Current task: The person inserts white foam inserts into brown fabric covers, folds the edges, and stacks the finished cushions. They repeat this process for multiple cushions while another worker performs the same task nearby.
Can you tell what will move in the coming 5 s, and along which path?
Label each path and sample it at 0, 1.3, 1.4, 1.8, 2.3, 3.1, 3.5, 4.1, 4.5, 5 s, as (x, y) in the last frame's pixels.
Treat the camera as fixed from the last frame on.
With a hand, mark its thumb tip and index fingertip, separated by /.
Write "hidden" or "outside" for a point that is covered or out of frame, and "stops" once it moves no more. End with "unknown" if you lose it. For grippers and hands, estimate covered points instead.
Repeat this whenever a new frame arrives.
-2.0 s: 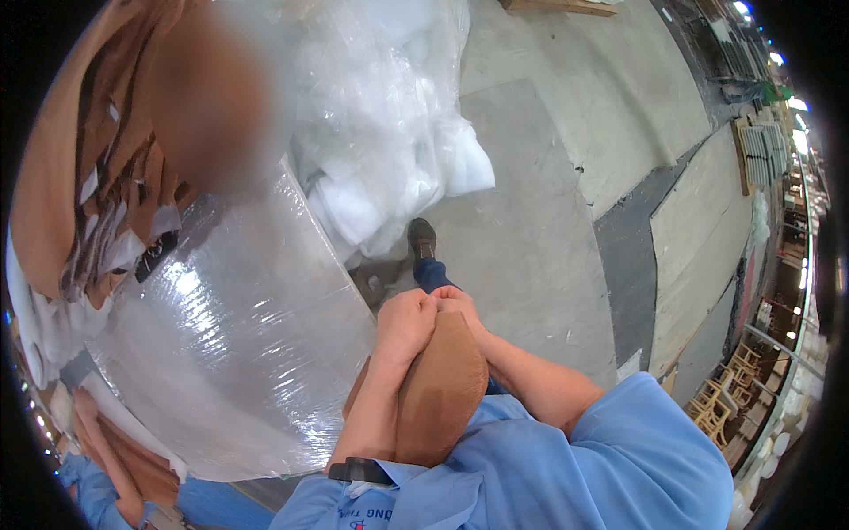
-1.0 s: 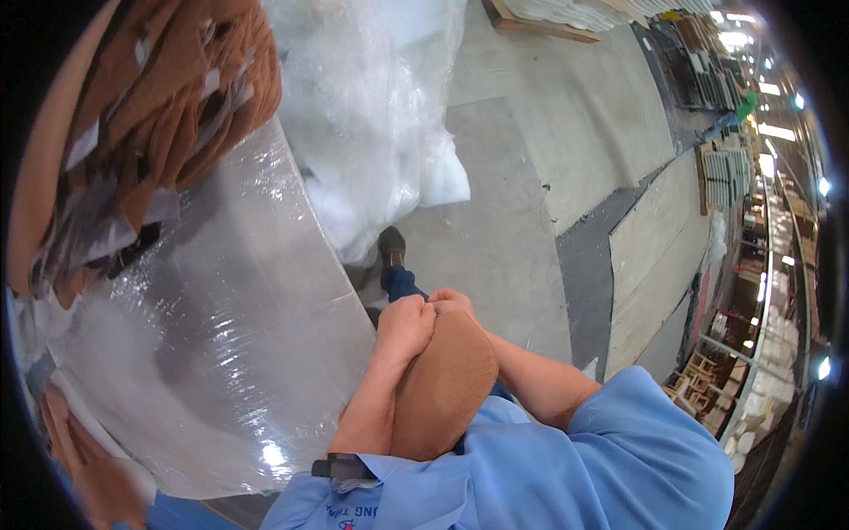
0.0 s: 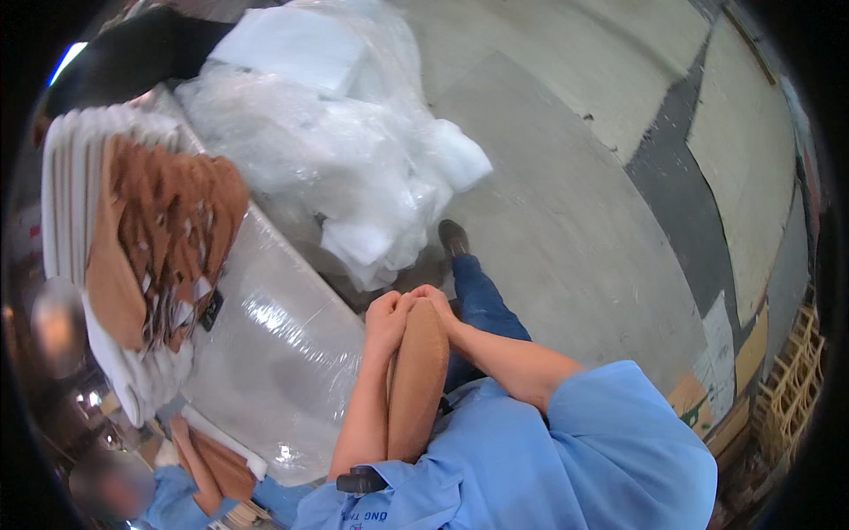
brown fabric-covered cushion: (417, 378) (414, 385) (413, 386) (414, 386) (374, 429) (322, 394) (391, 341) (416, 336) (404, 338) (389, 316)
left hand: (406, 292)/(403, 310) (358, 394)/(364, 395) (357, 396)/(363, 398) (365, 410)/(369, 410) (353, 471)/(361, 446) (317, 383)/(333, 368) (341, 333)/(349, 334) (347, 330)/(353, 338) (364, 338)/(366, 343) (335, 332)/(346, 336)
right hand: (402, 294)/(408, 298) (367, 332)/(368, 323) (363, 330)/(363, 323) (360, 332)/(360, 320) (415, 411)/(364, 409) (338, 370)/(349, 331) (401, 307)/(400, 296) (396, 289)/(405, 298) (381, 282)/(400, 285) (390, 278)/(396, 288)

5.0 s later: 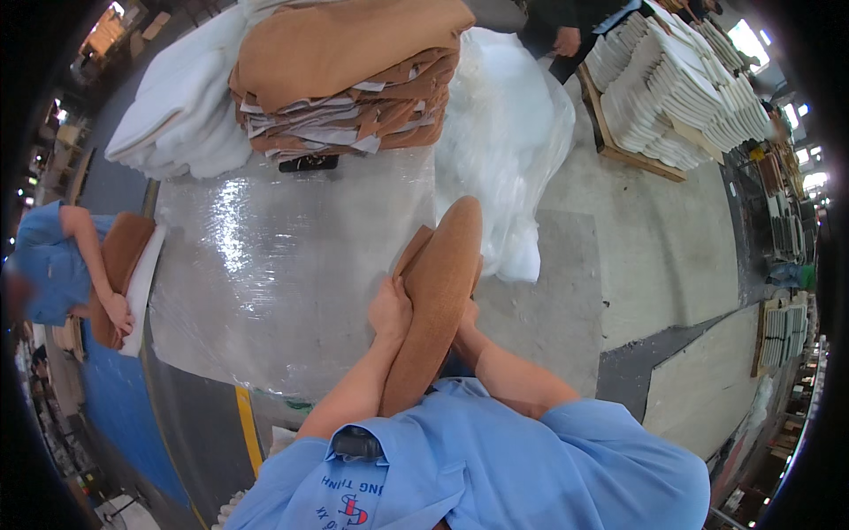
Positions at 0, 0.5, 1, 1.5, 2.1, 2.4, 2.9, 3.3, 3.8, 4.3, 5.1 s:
brown fabric-covered cushion: (434, 305) (434, 306) (444, 315) (433, 322) (453, 328) (453, 327) (389, 268) (346, 342) (324, 398) (292, 361) (360, 297)
left hand: (399, 278)/(395, 288) (403, 291)/(398, 297) (389, 315)/(384, 327) (386, 325)/(379, 329) (433, 267)/(422, 275) (431, 267)/(420, 277) (337, 191)/(368, 187) (325, 237)/(352, 225) (318, 478)/(265, 400) (265, 336)/(268, 308) (289, 231)/(294, 213)
right hand: (455, 282)/(440, 293) (450, 280)/(435, 294) (441, 300)/(427, 314) (425, 311)/(412, 327) (456, 263)/(440, 277) (446, 261)/(431, 275) (417, 141)/(402, 175) (353, 209)/(343, 246) (359, 280)/(363, 262) (326, 385)/(301, 326) (343, 238)/(339, 238)

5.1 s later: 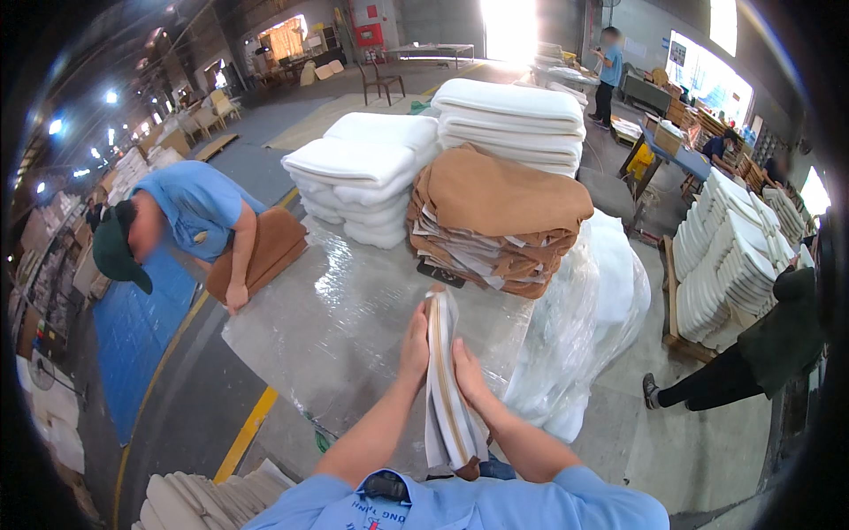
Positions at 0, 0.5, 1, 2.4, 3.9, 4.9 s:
brown fabric-covered cushion: (447, 384) (447, 388) (433, 387) (430, 365) (391, 380) (384, 423)
left hand: (424, 313)/(427, 304) (428, 299)/(429, 286) (425, 293)/(428, 285) (409, 308)/(410, 310) (390, 429)/(354, 383) (309, 469)/(322, 461)
right hand: (458, 337)/(449, 338) (446, 307)/(442, 311) (430, 295)/(432, 307) (423, 286)/(423, 301) (421, 293)/(401, 316) (432, 324)/(416, 338)

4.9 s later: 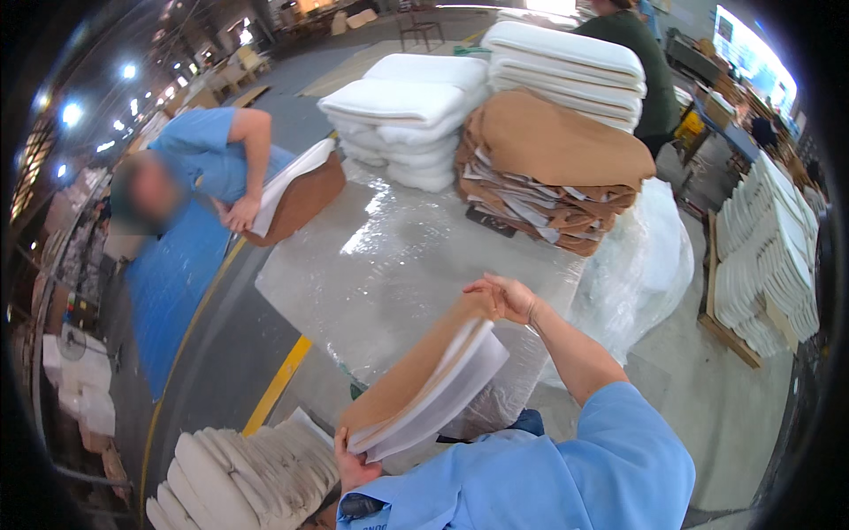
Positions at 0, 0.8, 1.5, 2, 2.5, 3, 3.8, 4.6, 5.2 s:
brown fabric-covered cushion: (424, 379) (493, 348) (532, 350) (543, 321) (549, 306) (552, 312) (543, 314) (556, 306) (554, 342)
left hand: (342, 427)/(356, 417) (472, 389)/(467, 362) (543, 263)/(546, 260) (543, 260)/(550, 259) (545, 272)/(548, 276) (540, 271)/(543, 269) (558, 232)/(555, 227) (554, 272)/(559, 275) (523, 300)/(534, 309)
right hand: (482, 275)/(463, 290) (523, 256)/(516, 245) (560, 265)/(554, 264) (560, 266)/(554, 266) (562, 273)/(555, 276) (590, 233)/(565, 238) (575, 246)/(576, 227) (563, 277)/(566, 278) (591, 258)/(576, 260)

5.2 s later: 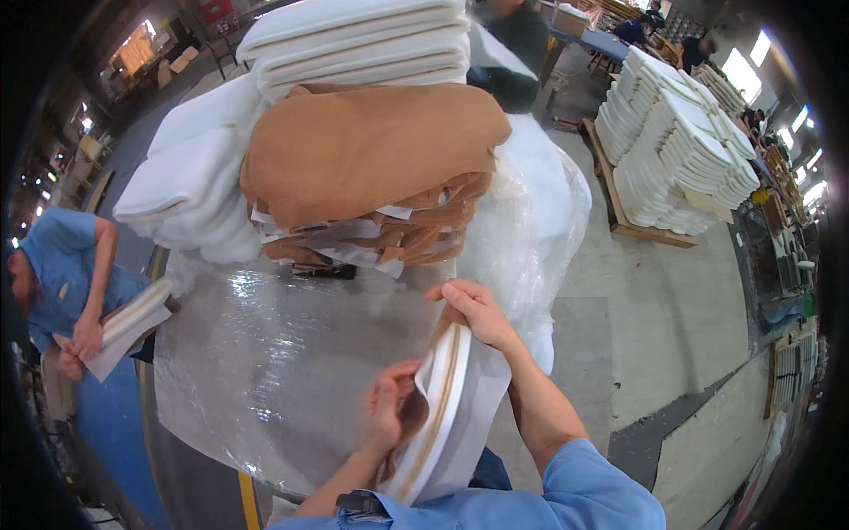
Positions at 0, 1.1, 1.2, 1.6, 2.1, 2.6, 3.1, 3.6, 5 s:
brown fabric-covered cushion: (444, 411) (413, 402) (410, 407) (383, 416) (386, 413) (388, 425) (384, 431) (373, 418) outside
left hand: (385, 380)/(405, 376) (314, 493)/(315, 459) (313, 498)/(302, 463) (337, 461)/(305, 441) (360, 449)/(341, 424) (399, 466)/(390, 439) (269, 455)/(282, 450) (275, 477)/(295, 468) outside
right hand: (453, 283)/(436, 289) (487, 233)/(463, 237) (493, 256)/(471, 245) (440, 366)/(450, 329) (383, 460)/(360, 430) (423, 420)/(413, 388) (449, 345)/(448, 350) (457, 363)/(442, 375) outside

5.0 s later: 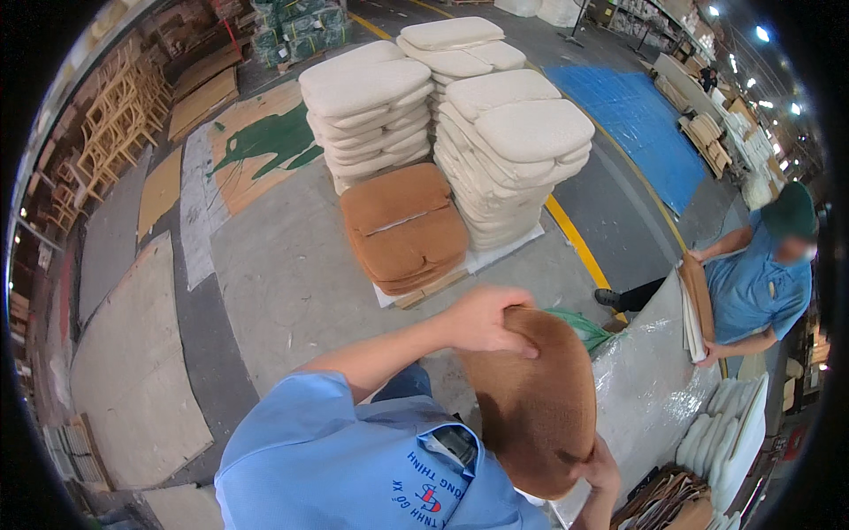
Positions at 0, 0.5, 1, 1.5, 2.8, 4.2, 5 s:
brown fabric-covered cushion: (533, 400) (453, 277) (428, 216) (419, 233) (459, 267) hidden hidden
left hand: (529, 354)/(530, 319) (393, 291)/(401, 286) (305, 275)/(305, 278) (301, 281)/(301, 285) (473, 313)/(473, 307) (580, 438)/(581, 433) (619, 417)/(617, 413)
right hand: (566, 470)/(567, 429) (473, 279)/(476, 277) (415, 288)/(423, 298) (404, 260)/(431, 272) (437, 448)/(438, 455) unknown

